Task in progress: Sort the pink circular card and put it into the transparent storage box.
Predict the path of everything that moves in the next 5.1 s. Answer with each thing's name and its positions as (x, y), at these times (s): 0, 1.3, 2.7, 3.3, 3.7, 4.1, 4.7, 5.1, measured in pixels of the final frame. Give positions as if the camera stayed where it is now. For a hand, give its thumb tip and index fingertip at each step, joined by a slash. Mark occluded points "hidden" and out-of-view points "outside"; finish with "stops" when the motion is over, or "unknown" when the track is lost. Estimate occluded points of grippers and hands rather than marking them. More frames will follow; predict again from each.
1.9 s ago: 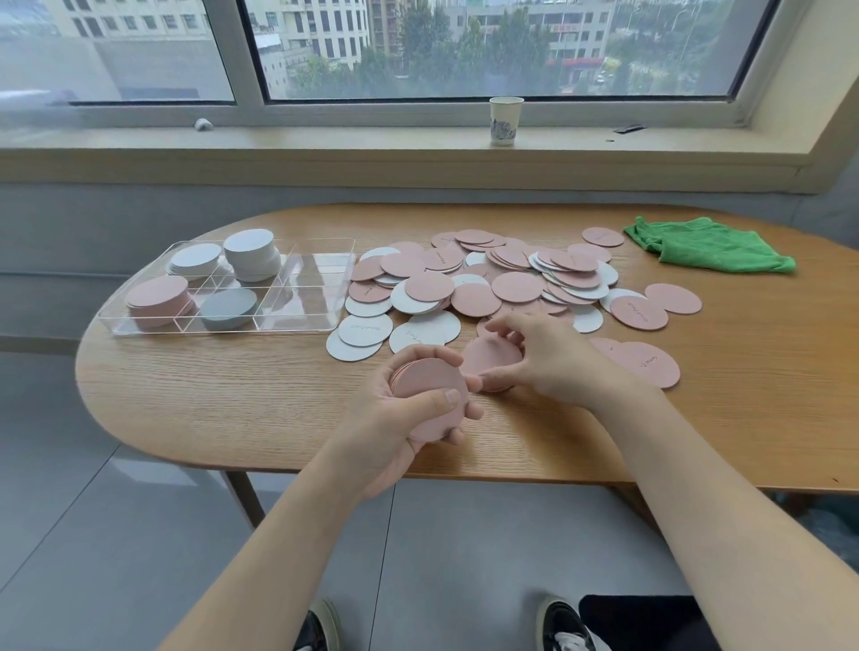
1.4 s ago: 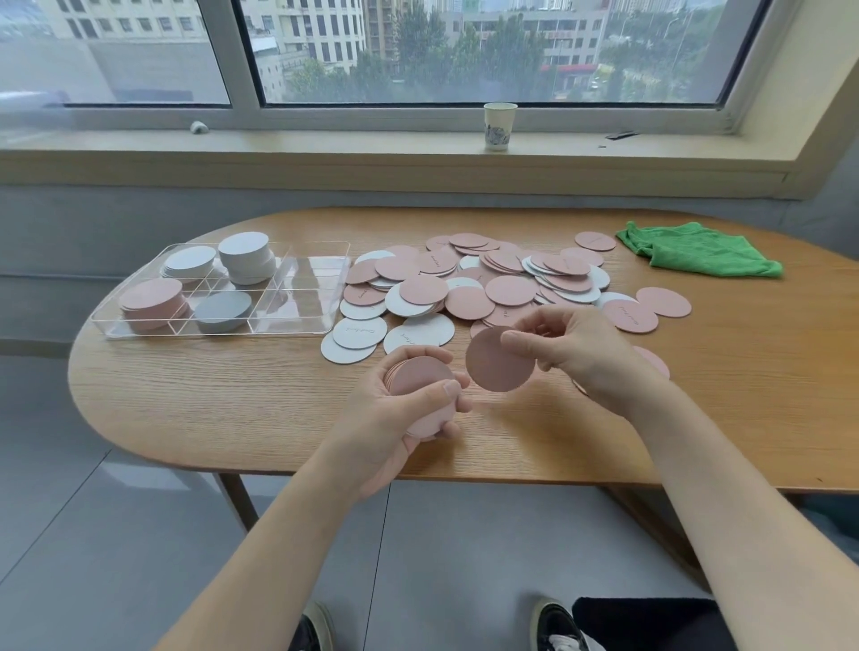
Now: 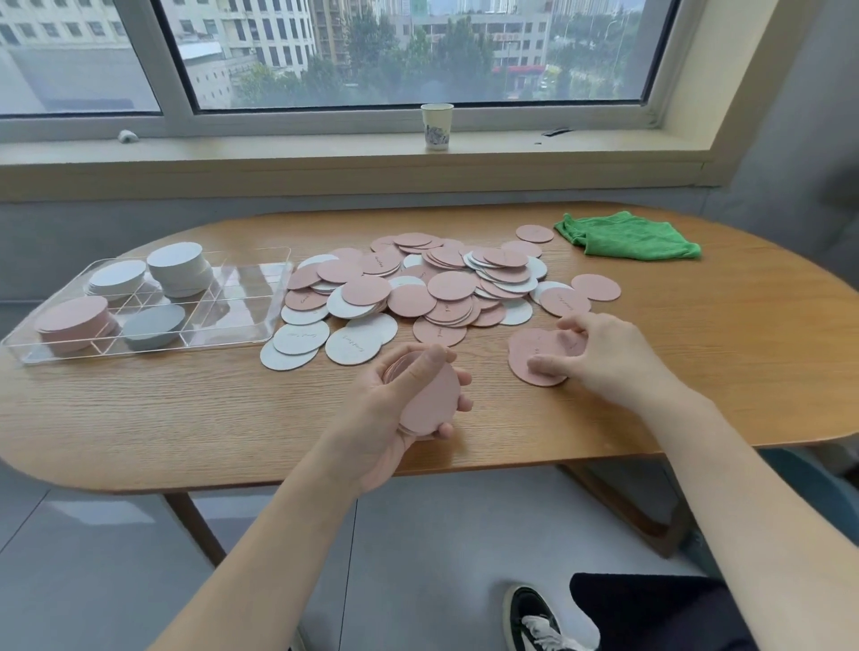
stack of pink circular cards: (424, 395) (423, 392) (425, 390) (423, 390) (446, 370) (481, 363) (490, 354) (494, 355)
pink circular card: (540, 354) (437, 383) hidden hidden hidden hidden hidden hidden
pink circular card: (564, 342) (564, 342) (491, 355) hidden hidden hidden hidden hidden
pink circular card: (564, 302) (564, 302) hidden hidden (563, 301) (562, 299) (552, 325) (509, 350)
left hand: (444, 349)/(452, 358) (444, 360)/(450, 350) (477, 384)/(455, 349) (453, 387)/(449, 346) (482, 373)/(471, 334) (517, 367)/(509, 330) (532, 343)/(515, 317) (543, 347)/(518, 316)
right hand: (527, 364)/(559, 329) (434, 390)/(429, 340) (508, 328)/(509, 331) (498, 324)/(506, 325) (556, 310)/(578, 292) (545, 306)/(573, 286) (565, 315)/(569, 300) (526, 340)/(532, 332)

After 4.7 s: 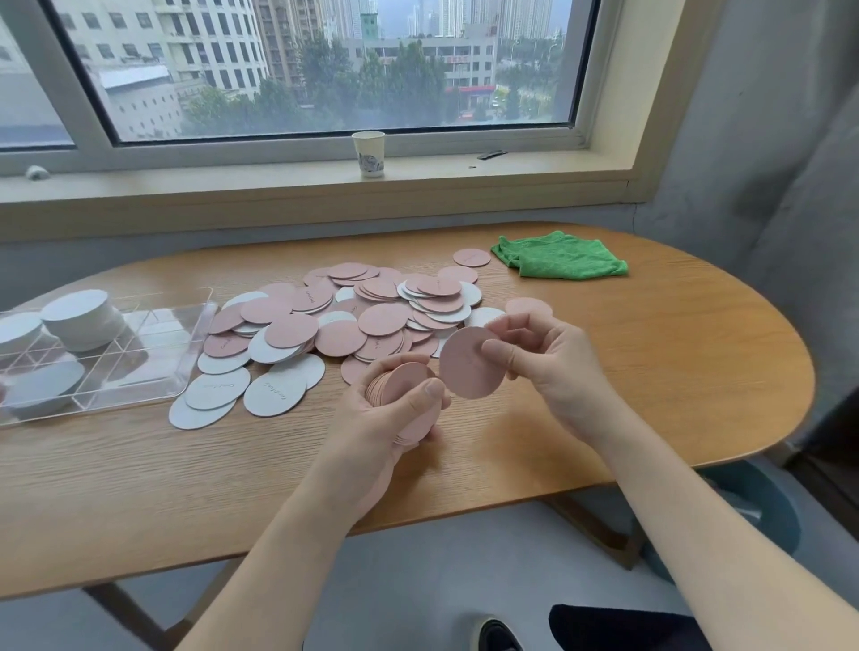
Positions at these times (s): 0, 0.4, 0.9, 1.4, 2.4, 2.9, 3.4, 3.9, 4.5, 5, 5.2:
stack of pink circular cards: (404, 401) (407, 402) (413, 400) (405, 404) (366, 424) (310, 412) (287, 426) (286, 424) (276, 423) (267, 428) (247, 432)
pink circular card: (471, 362) (425, 394) hidden hidden hidden hidden hidden hidden hidden hidden hidden
pink circular card: (529, 309) (529, 309) (529, 309) (534, 314) (373, 418) hidden hidden hidden hidden hidden hidden
pink circular card: (384, 318) (384, 318) (384, 318) (384, 318) (384, 318) (384, 318) (361, 317) (354, 323) (301, 420) hidden hidden
left hand: (444, 387)/(430, 358) (454, 391)/(431, 358) (442, 401)/(433, 352) (440, 397)/(431, 361) (401, 398)/(394, 368) (341, 393)/(333, 358) (324, 415)/(316, 377) (322, 408)/(313, 374) (282, 400)/(300, 369) (301, 422)/(288, 372) (282, 421)/(271, 382)
right hand: (482, 352)/(487, 335) (443, 381)/(451, 371) (514, 324)/(533, 308) (515, 320)/(537, 291) (385, 393)/(396, 384) (388, 336)/(403, 320) (362, 322)/(388, 299) (358, 315)/(371, 305) (321, 398)/(324, 393) (314, 372)/(327, 370) (342, 343)/(355, 334)

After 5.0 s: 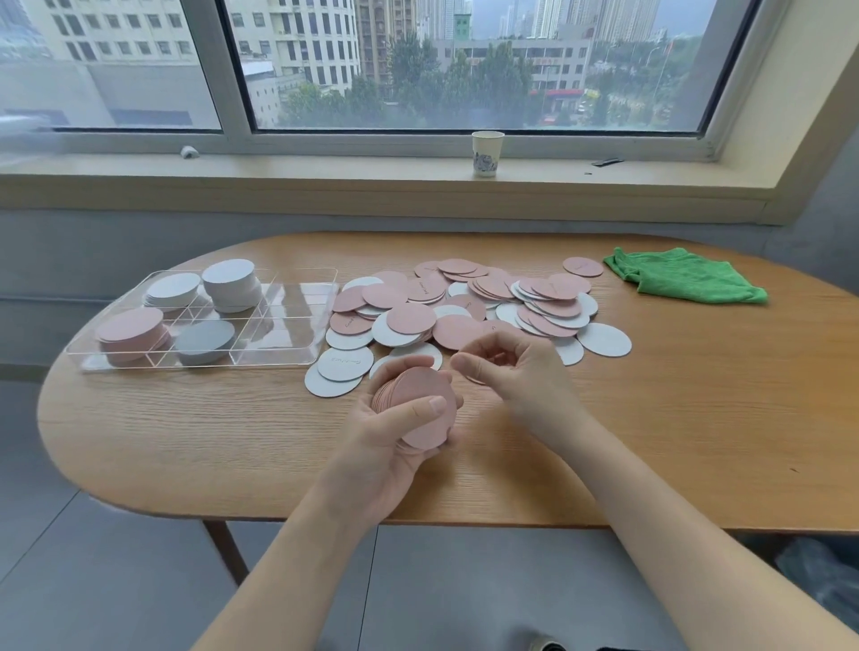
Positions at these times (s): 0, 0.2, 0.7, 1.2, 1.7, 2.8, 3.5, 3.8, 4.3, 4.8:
stack of pink circular cards: (416, 408) (399, 409) (396, 411) (393, 407) (404, 405) (402, 406) (402, 411) (377, 409) (358, 412) (351, 410)
pink circular card: (458, 332) (458, 332) (461, 329) (444, 370) (410, 400) hidden hidden hidden hidden hidden
pink circular card: (496, 341) (496, 341) (496, 341) (496, 341) (496, 341) (494, 340) (416, 409) hidden hidden hidden
pink circular card: (411, 318) (411, 318) (411, 318) (411, 318) (411, 318) (411, 318) (411, 318) (411, 318) (404, 320) (401, 369)
left hand: (451, 408)/(437, 359) (433, 404)/(421, 366) (429, 398)/(419, 364) (416, 374)/(409, 352) (434, 408)/(422, 360) (436, 400)/(422, 363) (426, 413)/(417, 367) (397, 411)/(389, 367) (386, 408)/(382, 365) (372, 382)/(372, 354)
right hand: (452, 361)/(463, 362) (466, 336)/(477, 330) (461, 328)/(469, 305) (463, 359)/(461, 354) (430, 376)/(445, 375) (501, 329)/(511, 321) (425, 379)/(438, 378) (431, 313)/(437, 322) (403, 318)/(417, 296) (426, 355)/(423, 345)

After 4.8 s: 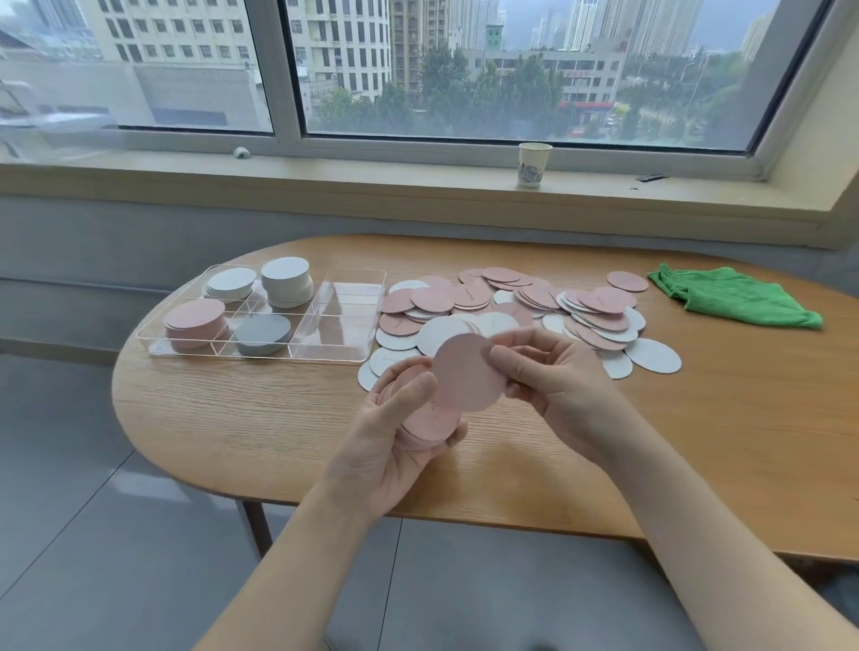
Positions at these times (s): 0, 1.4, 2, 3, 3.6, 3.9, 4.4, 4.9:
stack of pink circular cards: (421, 408) (474, 425) (468, 418) (467, 422) (401, 372) (363, 351) (324, 336) (344, 271)
pink circular card: hidden (580, 350) (574, 322) (474, 420) hidden hidden hidden hidden
white circular card: hidden (537, 351) (518, 367) stops
left hand: (452, 382)/(437, 356) (505, 423)/(496, 383) (505, 415)/(486, 374) (488, 430)/(469, 357) (400, 368)/(388, 363) (353, 348)/(351, 345) (313, 337)/(318, 335) (317, 314)/(296, 300)
right hand: (496, 360)/(490, 350) (551, 360)/(570, 348) (595, 312)/(598, 328) (475, 395)/(465, 402) (392, 436)/(398, 326) (350, 397)/(346, 313) (318, 368)/(323, 310) (345, 270)/(352, 268)

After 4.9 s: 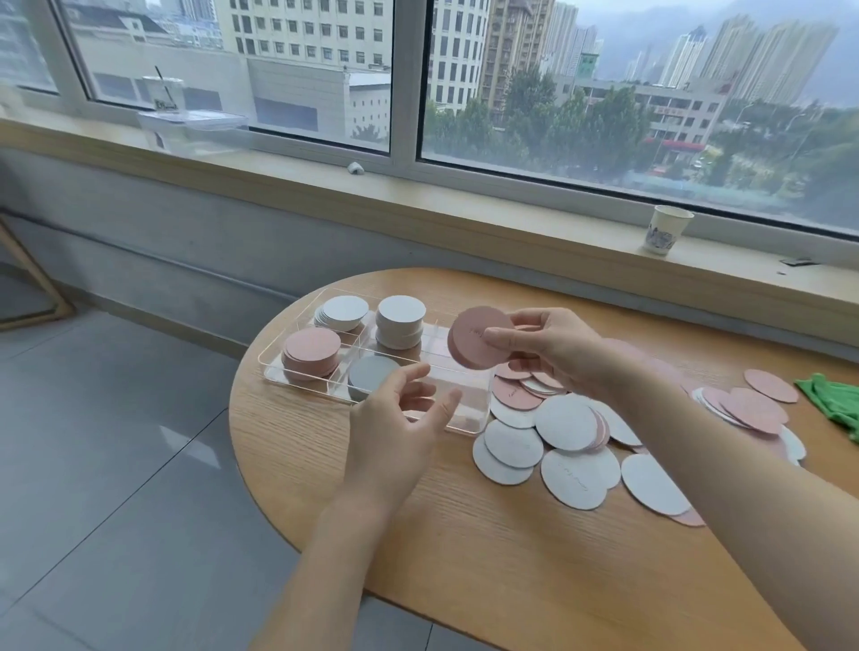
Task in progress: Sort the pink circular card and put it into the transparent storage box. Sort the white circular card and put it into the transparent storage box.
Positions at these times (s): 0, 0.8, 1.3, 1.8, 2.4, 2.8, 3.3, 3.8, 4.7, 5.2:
stack of pink circular cards: (481, 337) (460, 335) stops
white circular card: (573, 478) (573, 478) (573, 478) (573, 478) (585, 491) (569, 528) (554, 512) (527, 498) (581, 527) (582, 530)
white circular card: (599, 466) (599, 466) (599, 466) (599, 466) (599, 466) (599, 466) (599, 466) (596, 479) (600, 540) hidden
left hand: (456, 387)/(429, 362) (460, 408)/(448, 380) (460, 407)/(447, 380) (528, 491)/(517, 451) (555, 515)/(524, 468) (581, 523)/(582, 497) (571, 506)/(552, 479) (552, 489)/(555, 475) (618, 537)/(619, 487) (603, 532)/(625, 503)
right hand: (488, 340)/(485, 332) (458, 333)/(472, 340) (470, 338)/(479, 325) (569, 475)/(578, 451) (588, 494)/(597, 462) (601, 532)/(608, 512) (600, 480)/(621, 459) (587, 492)/(613, 456) (616, 521)/(638, 524) (703, 476)/(711, 483)

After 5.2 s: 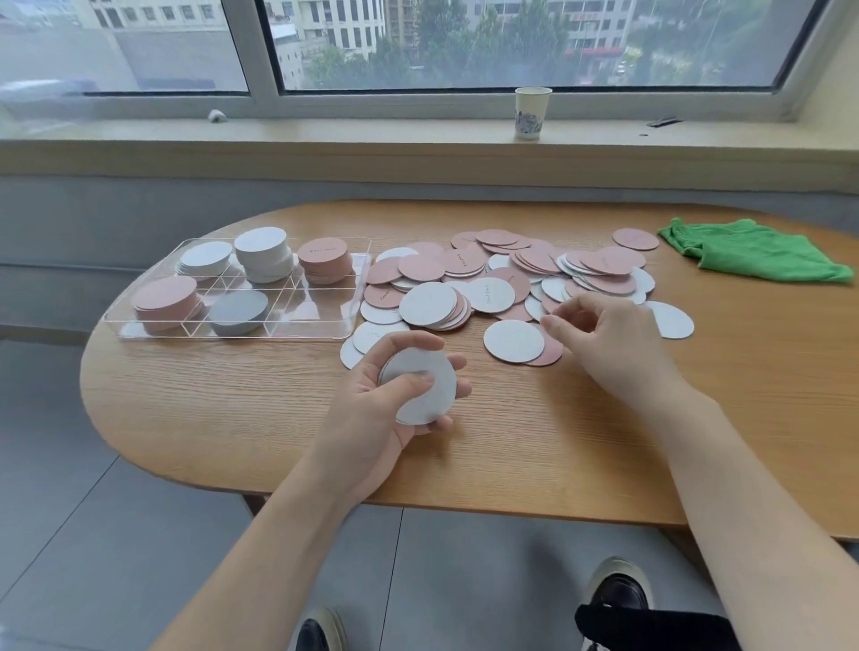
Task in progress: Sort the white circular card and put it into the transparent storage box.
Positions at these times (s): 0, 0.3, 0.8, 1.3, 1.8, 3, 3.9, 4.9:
white circular card: (416, 385) (414, 385) (412, 384) (413, 385) (373, 388) (335, 373) (355, 377) (354, 376)
white circular card: (514, 341) (511, 341) (506, 340) (429, 389) hidden hidden hidden hidden
white circular card: (490, 294) (490, 294) (490, 294) (490, 294) (490, 294) (411, 317) hidden hidden
left hand: (436, 382)/(444, 349) (436, 381)/(442, 344) (460, 374)/(433, 340) (440, 385)/(443, 344) (399, 378)/(397, 347) (386, 350)/(362, 325) (385, 362)/(380, 333) (390, 360)/(379, 329)
right hand: (544, 319)/(553, 324) (495, 354)/(515, 321) (520, 326)/(522, 312) (443, 371)/(455, 351) (445, 324)/(452, 315) (413, 303)/(423, 294) (415, 305)/(447, 281) (438, 283)/(443, 273)

